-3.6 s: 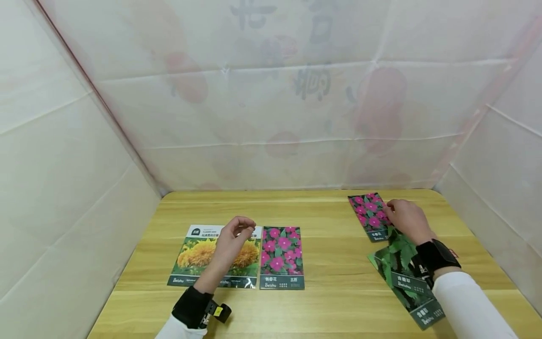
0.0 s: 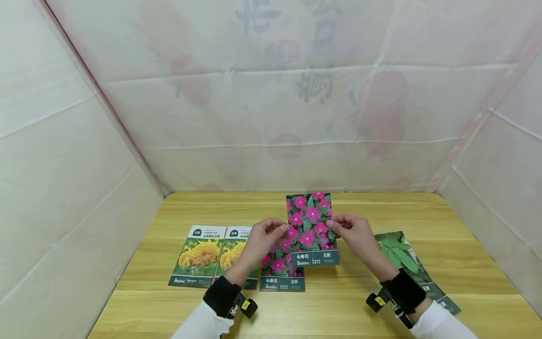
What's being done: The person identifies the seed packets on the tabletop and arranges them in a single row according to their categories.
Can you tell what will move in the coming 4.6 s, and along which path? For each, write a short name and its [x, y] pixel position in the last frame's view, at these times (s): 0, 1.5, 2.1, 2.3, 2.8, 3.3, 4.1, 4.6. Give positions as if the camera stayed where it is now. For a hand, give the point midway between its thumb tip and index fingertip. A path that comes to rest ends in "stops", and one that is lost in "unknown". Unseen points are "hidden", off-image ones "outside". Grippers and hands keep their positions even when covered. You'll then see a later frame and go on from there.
pink flower seed packet: [312, 229] [325, 245] [328, 256] stops
left hand: [284, 229] [278, 236] [267, 236] [265, 235] [263, 235] [260, 235] [255, 234] [253, 235]
right hand: [326, 225] [342, 236] [344, 248] [343, 249] [342, 249] [348, 247] [388, 246] [388, 253]

